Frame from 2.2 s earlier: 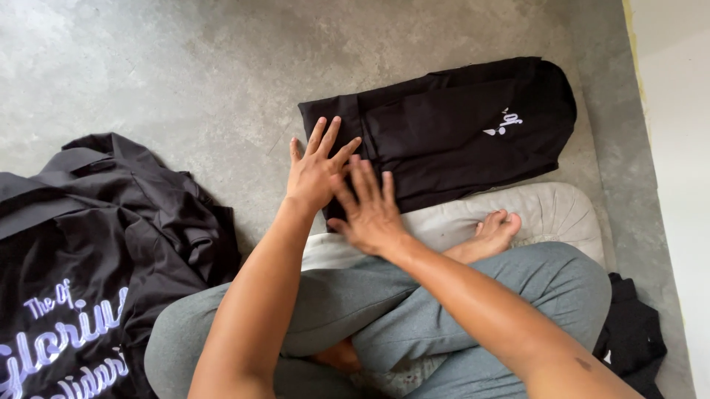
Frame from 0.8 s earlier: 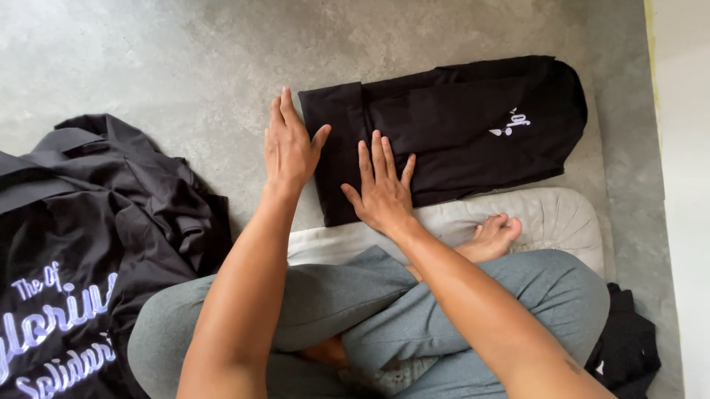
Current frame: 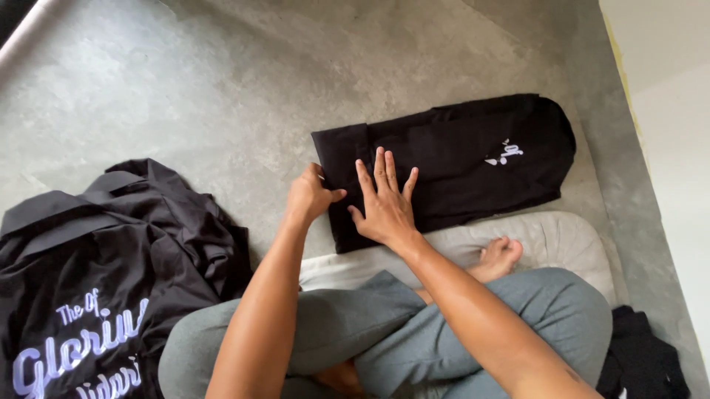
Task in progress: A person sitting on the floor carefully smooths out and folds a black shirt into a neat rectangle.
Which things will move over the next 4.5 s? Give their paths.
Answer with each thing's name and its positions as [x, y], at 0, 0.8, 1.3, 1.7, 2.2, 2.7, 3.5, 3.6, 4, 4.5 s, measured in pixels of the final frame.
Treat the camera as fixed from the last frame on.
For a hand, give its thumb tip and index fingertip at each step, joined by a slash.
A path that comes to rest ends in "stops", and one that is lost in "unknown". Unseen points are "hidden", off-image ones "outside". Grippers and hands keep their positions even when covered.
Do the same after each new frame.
black collared shirt with chest patches: [446, 168] [446, 167] [407, 178] [419, 174] [429, 173] [420, 174] [397, 181] [397, 181] [383, 180] [375, 175]
left hand: [345, 196]/[324, 179] [351, 187]/[326, 170] [306, 184]/[280, 164] [340, 164]/[307, 149] [363, 162]/[346, 157] [336, 183]/[342, 174] [351, 158]/[357, 171] [350, 159]/[354, 173] [343, 159]/[327, 165] [339, 164]/[307, 157]
right hand: [353, 208]/[364, 164] [367, 186]/[372, 162] [346, 193]/[346, 160] [336, 187]/[336, 171] [385, 169]/[390, 161] [392, 173]/[405, 164] [367, 185]/[371, 177] [369, 184]/[373, 176] [404, 165]/[418, 154] [419, 163]/[434, 153]

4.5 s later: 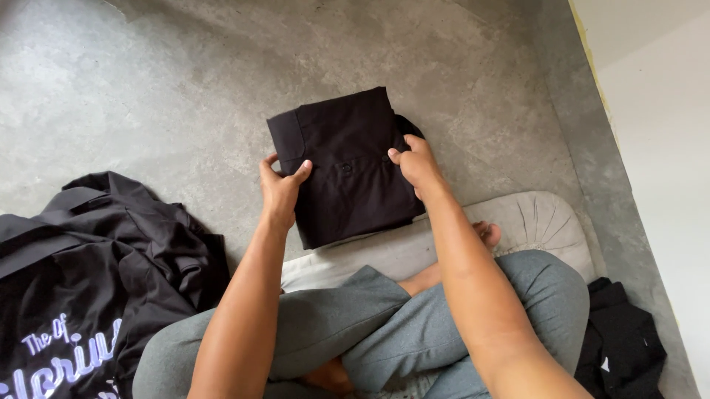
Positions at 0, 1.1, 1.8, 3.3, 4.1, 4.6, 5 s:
black collared shirt with chest patches: [347, 167] [335, 171] [329, 164] [321, 159] [321, 159] [331, 149] [340, 152]
left hand: [309, 159]/[277, 156] [303, 169]/[265, 160] [278, 162]/[258, 161] [393, 135]/[364, 95] [304, 228]/[270, 184] [308, 222]/[278, 206] [305, 211]/[280, 190]
right hand: [391, 151]/[406, 139] [388, 163]/[401, 137] [333, 204]/[346, 163] [337, 201]/[344, 163] [397, 171]/[397, 158] [392, 191]/[410, 177] [392, 193]/[406, 185]

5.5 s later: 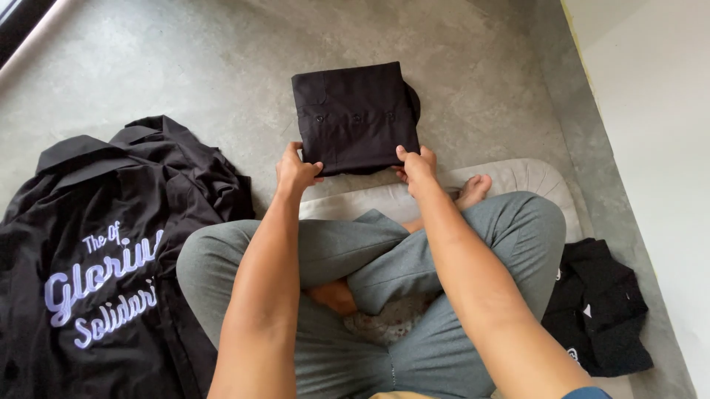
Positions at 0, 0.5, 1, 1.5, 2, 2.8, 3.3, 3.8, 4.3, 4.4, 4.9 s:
black collared shirt with chest patches: [355, 119] [353, 125] [342, 135] [342, 136] [349, 141] [348, 152] stops
left hand: [318, 165]/[301, 147] [339, 188]/[321, 148] [339, 181]/[345, 159] [328, 163]/[323, 154] [310, 141]/[309, 149] [300, 134]/[305, 148] [287, 138]/[276, 139] [286, 125]/[285, 132] [289, 119]/[289, 126] stops
right hand: [400, 150]/[407, 150] [383, 161]/[394, 158] [354, 163]/[370, 163] [388, 172]/[386, 171] [394, 158]/[408, 140] [377, 157]/[381, 123] [398, 142]/[405, 125] [388, 116]/[390, 116] [395, 122]/[396, 116] [393, 115]/[399, 102] [381, 117]/[381, 92]

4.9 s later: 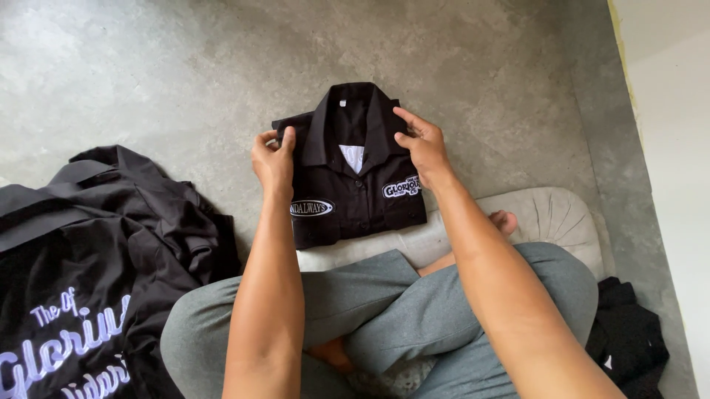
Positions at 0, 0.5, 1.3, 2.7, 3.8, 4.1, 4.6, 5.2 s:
left hand: [288, 133]/[282, 136] [286, 133]/[280, 139] [289, 158]/[282, 161] [275, 138]/[280, 144] [277, 145]/[283, 144] [283, 140]/[277, 140] [278, 136]/[272, 143] [283, 160]/[278, 161]
right hand: [395, 137]/[395, 107] [406, 123]/[407, 119] [399, 136]/[415, 121] [398, 122]/[397, 104] [389, 128]/[399, 91] [384, 135]/[400, 104] [386, 135]/[402, 111] [406, 140]/[407, 123]

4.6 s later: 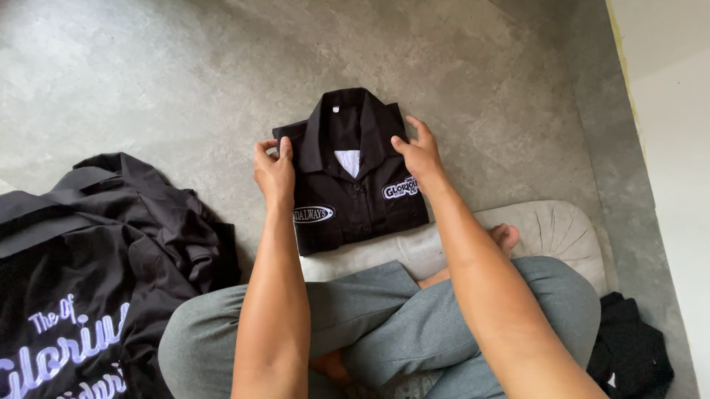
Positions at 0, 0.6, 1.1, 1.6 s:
left hand: [285, 139]/[279, 145] [289, 162]/[283, 163] [283, 168]/[271, 166] [352, 172]/[332, 143]
right hand: [391, 141]/[408, 117] [411, 146]/[412, 129] [409, 147]/[413, 143] [417, 130]/[409, 132]

